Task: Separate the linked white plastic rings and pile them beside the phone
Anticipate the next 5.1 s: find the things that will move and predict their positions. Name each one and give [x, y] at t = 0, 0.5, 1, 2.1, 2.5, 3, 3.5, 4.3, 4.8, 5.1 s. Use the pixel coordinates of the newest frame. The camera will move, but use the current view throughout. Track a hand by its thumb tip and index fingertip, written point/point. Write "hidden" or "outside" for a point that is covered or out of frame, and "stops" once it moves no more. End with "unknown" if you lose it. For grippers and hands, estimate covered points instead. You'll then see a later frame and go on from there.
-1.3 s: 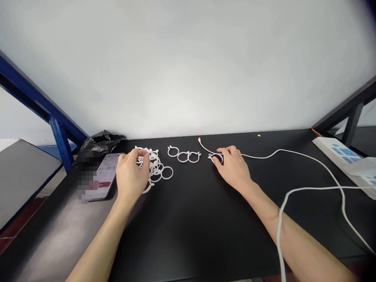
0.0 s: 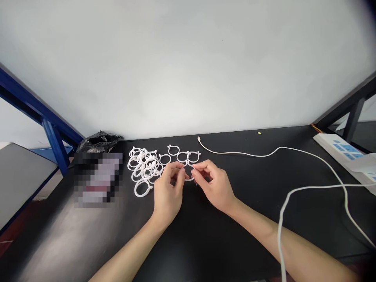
white plastic ring: [188, 172] [188, 175] [148, 163] hidden hidden hidden hidden hidden hidden hidden
white plastic ring: [193, 157] [193, 157] [197, 161] [187, 172] [189, 177] [145, 162] hidden hidden hidden hidden
white plastic ring: [182, 157] [182, 157] [182, 157] [182, 157] [182, 157] [194, 164] [189, 170] [189, 174] [185, 170] [147, 160]
left hand: [183, 170]/[184, 169] [183, 171]/[186, 170] [152, 158]/[150, 154] [182, 170]/[181, 168] [183, 172]/[185, 172] [151, 157]/[151, 158] [183, 170]/[183, 166] [183, 171]/[184, 172] [178, 167]/[181, 166] [153, 156]/[151, 154]
right hand: [193, 172]/[193, 170] [194, 172]/[191, 171] [202, 165]/[200, 167] [193, 171]/[193, 170] [194, 174]/[192, 175] [194, 173]/[188, 168] [192, 177]/[190, 181] [195, 172]/[191, 169] [196, 168]/[189, 164] [183, 158]/[175, 154]

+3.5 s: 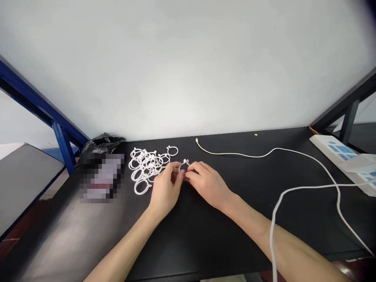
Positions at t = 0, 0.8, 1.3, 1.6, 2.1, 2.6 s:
white plastic ring: [184, 169] [182, 172] [179, 169] [146, 160] hidden hidden
white plastic ring: [173, 151] [173, 151] [173, 151] [171, 150] [186, 168] [197, 200]
left hand: [180, 170]/[179, 166] [179, 170]/[180, 171] [175, 167]/[177, 165] [151, 156]/[150, 155] [180, 170]/[181, 168] [192, 195]/[193, 193]
right hand: [187, 176]/[186, 180] [190, 171]/[187, 168] [191, 168]/[185, 164] [180, 159]/[173, 155] [188, 176]/[187, 173] [202, 195]/[199, 195]

